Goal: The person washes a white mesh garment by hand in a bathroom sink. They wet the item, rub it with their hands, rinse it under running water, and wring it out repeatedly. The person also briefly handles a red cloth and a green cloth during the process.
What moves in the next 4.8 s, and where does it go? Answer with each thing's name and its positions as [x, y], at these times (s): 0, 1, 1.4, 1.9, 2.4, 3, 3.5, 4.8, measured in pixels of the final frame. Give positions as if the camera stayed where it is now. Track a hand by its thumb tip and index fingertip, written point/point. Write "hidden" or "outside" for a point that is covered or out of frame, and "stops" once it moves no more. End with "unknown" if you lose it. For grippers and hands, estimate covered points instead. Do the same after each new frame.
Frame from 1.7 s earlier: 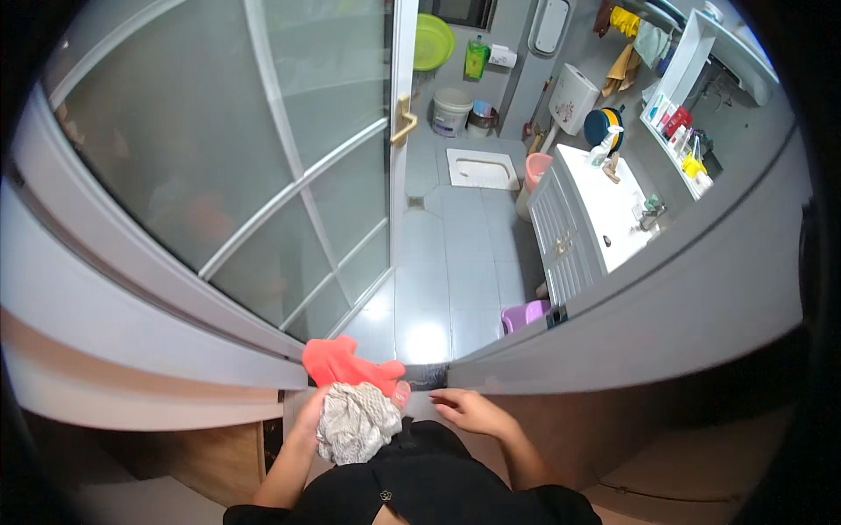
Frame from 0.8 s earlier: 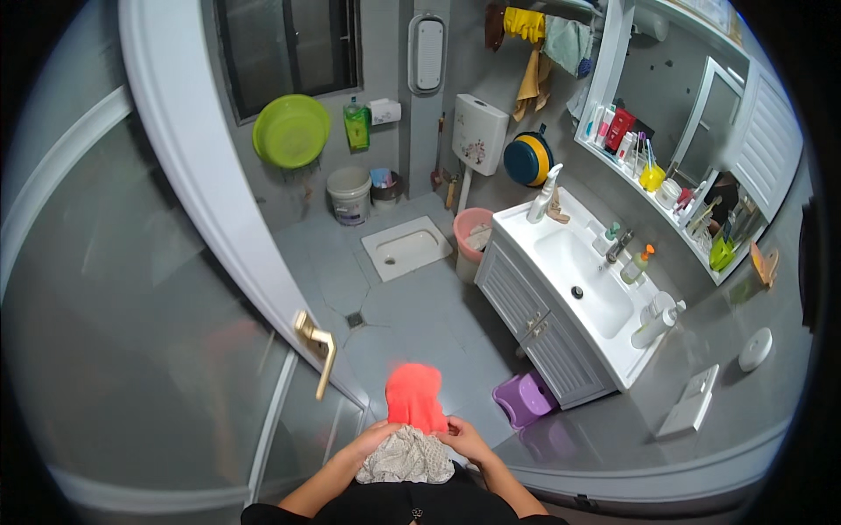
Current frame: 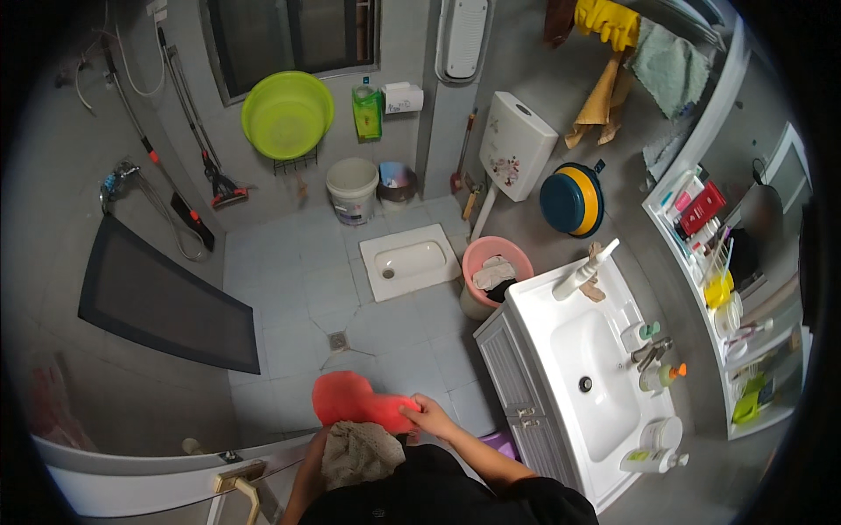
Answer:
red cloth: [357, 400] [309, 344] [300, 330] [262, 338] [193, 328] [38, 290] hidden [21, 331]
white lace mesh cloth: [360, 453] [322, 370] [294, 336] [228, 360] [213, 349] [182, 373] hidden [198, 318]
left hand: [339, 431]/[345, 422] [298, 350]/[301, 349] [261, 323]/[262, 313] [185, 360]/[185, 355] [192, 369]/[191, 364] [178, 410]/[176, 404] unknown
right hand: [400, 407]/[401, 409] [318, 334]/[312, 332] [296, 314]/[297, 314] [253, 290]/[255, 289] [150, 272]/[141, 272] unknown

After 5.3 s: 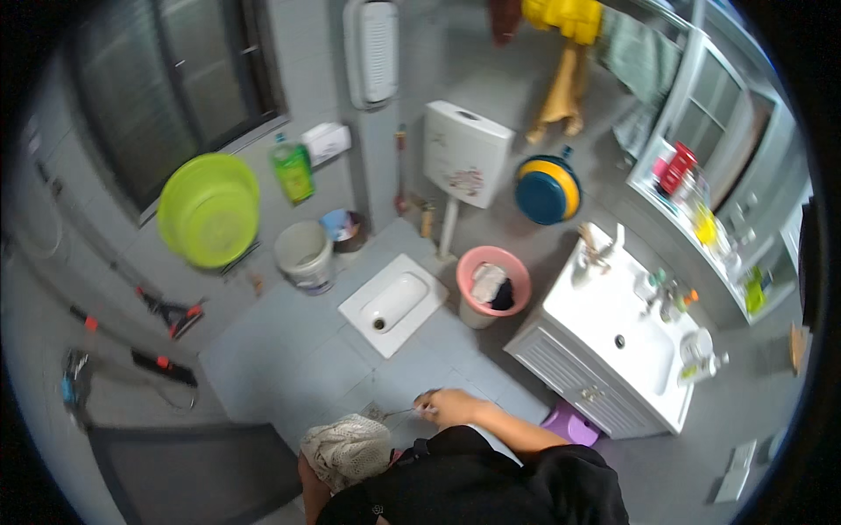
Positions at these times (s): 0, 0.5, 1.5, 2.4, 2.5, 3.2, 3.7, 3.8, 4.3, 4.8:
white lace mesh cloth: [347, 450] [401, 405] [351, 377] [374, 359] stops
white spray bottle: [598, 260] [598, 256] [421, 272] [407, 315] [407, 313] [406, 298] [384, 311] [390, 310] [409, 316] [388, 315]
left hand: [305, 442]/[322, 436] [360, 390]/[375, 384] [325, 359]/[330, 364] [354, 359]/[358, 361] [354, 358]/[358, 361] [357, 358]/[361, 359] stops
right hand: [424, 412]/[419, 404] [594, 262]/[616, 254] [424, 291]/[419, 279] [408, 321]/[411, 317] [408, 319]/[410, 315] [406, 301]/[408, 298] [383, 317]/[384, 313] [387, 314]/[389, 310] [407, 320]/[411, 316] [386, 320]/[385, 316]

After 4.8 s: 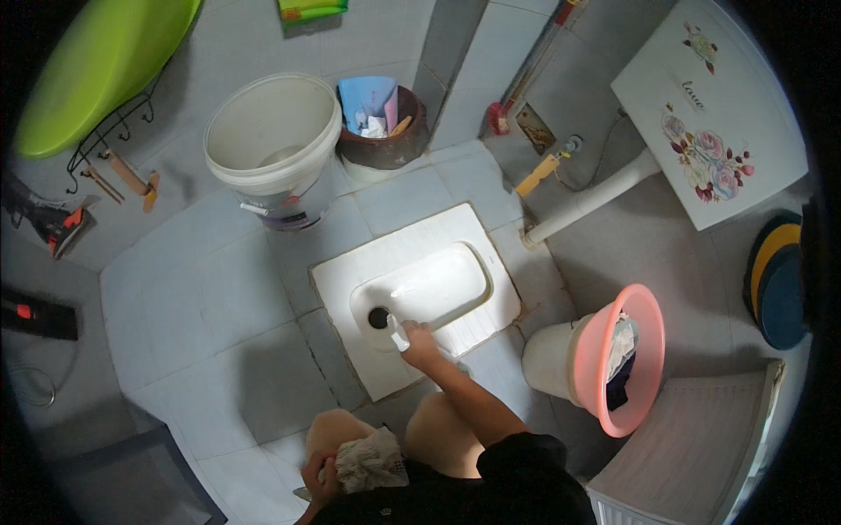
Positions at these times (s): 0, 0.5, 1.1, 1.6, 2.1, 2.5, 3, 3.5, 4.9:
white lace mesh cloth: [369, 463] [369, 469] outside outside outside outside outside hidden hidden
white spray bottle: [415, 345] [473, 364] [769, 377] hidden hidden hidden hidden hidden hidden
left hand: [328, 457]/[334, 455] [321, 458]/[328, 461] [248, 522]/outside outside outside outside outside unknown
right hand: [403, 341]/[404, 331] [460, 353]/[465, 343] [689, 385]/[685, 323] unknown

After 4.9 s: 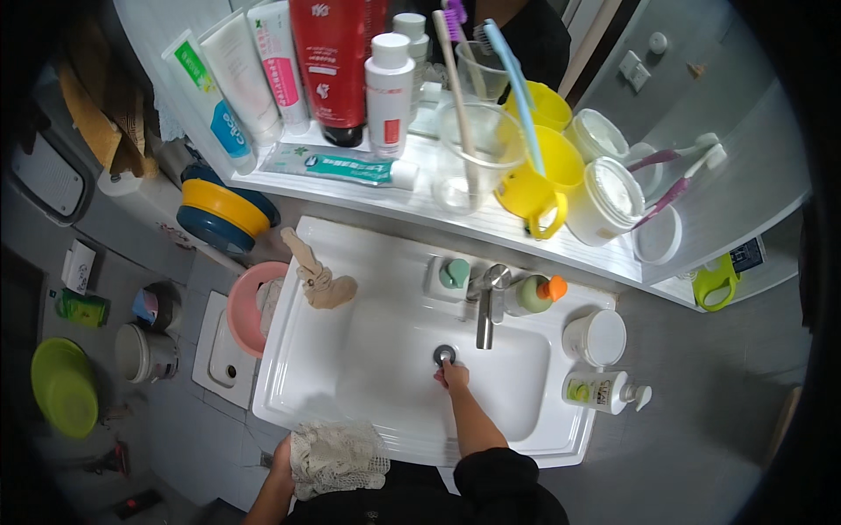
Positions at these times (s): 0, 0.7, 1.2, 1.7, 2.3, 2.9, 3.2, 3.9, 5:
white lace mesh cloth: [338, 461] [407, 399] [421, 383] [457, 388] [483, 415] [526, 379] [580, 360] [426, 454] [417, 427]
left hand: [296, 430]/[314, 430] [364, 361]/[396, 357] [391, 361]/[397, 354] [443, 374]/[450, 368] [504, 396]/[506, 372] [309, 242]/[320, 218] [119, 48]/[145, 16] [272, 482]/[269, 476] [309, 376]/[308, 368]
right hand: [442, 356]/[440, 368] [497, 332]/[486, 324] [488, 394]/[489, 386] [483, 381]/[482, 364] [526, 399]/[528, 375] [685, 355]/[694, 341] [732, 326]/[735, 324] [541, 513]/[529, 510] [497, 399]/[497, 372]

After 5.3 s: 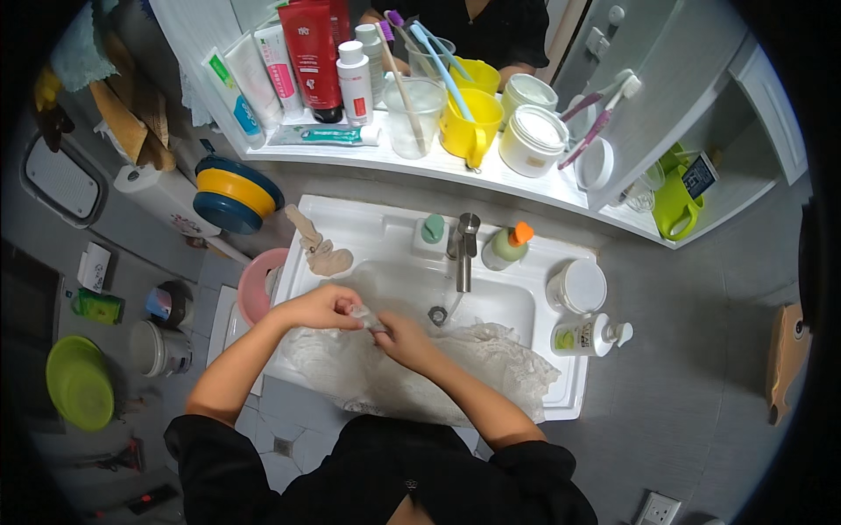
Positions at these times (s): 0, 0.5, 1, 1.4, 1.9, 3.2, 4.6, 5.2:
white lace mesh cloth: [420, 367] [428, 363] [427, 367] [417, 368] [419, 372] [424, 384] [433, 220] [490, 181]
left hand: [355, 324]/[354, 316] [324, 354]/[317, 349] [357, 324]/[356, 312] [360, 328]/[361, 317] [356, 305]/[360, 285] [409, 332]/[416, 309] [181, 99]/[217, 44] unknown
right hand: [372, 337]/[376, 324] [377, 386]/[374, 377] [365, 402]/[357, 394] [386, 348]/[369, 335] [393, 345]/[385, 339] [431, 356]/[428, 345] [767, 195]/[761, 173] unknown

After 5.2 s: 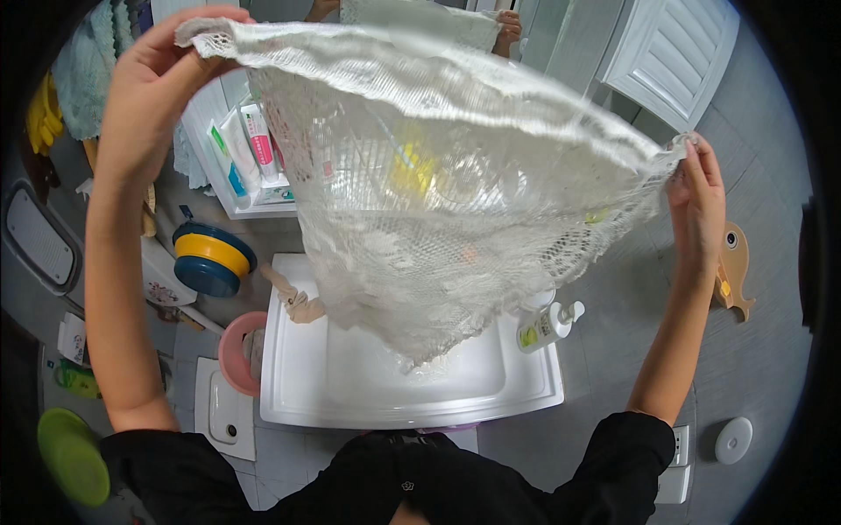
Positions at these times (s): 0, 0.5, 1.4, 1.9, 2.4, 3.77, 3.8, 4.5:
white lace mesh cloth: [434, 190] [417, 366] [524, 320] [517, 311] [547, 342] [497, 326] [496, 325] [419, 373]
left hand: [216, 53]/[243, 21] [262, 270]/[274, 267] [427, 341]/[426, 331] [370, 292]/[366, 288] [378, 353]/[375, 348] [316, 263]/[317, 267] [310, 262]/[310, 267] [393, 313]/[399, 295]
right hand: [691, 149]/[683, 138] [593, 322]/[591, 311] [620, 228]/[608, 219] [741, 292]/[721, 273] [702, 251]/[681, 232] [729, 339]/[722, 326] [722, 349]/[718, 337] [507, 355]/[488, 356]

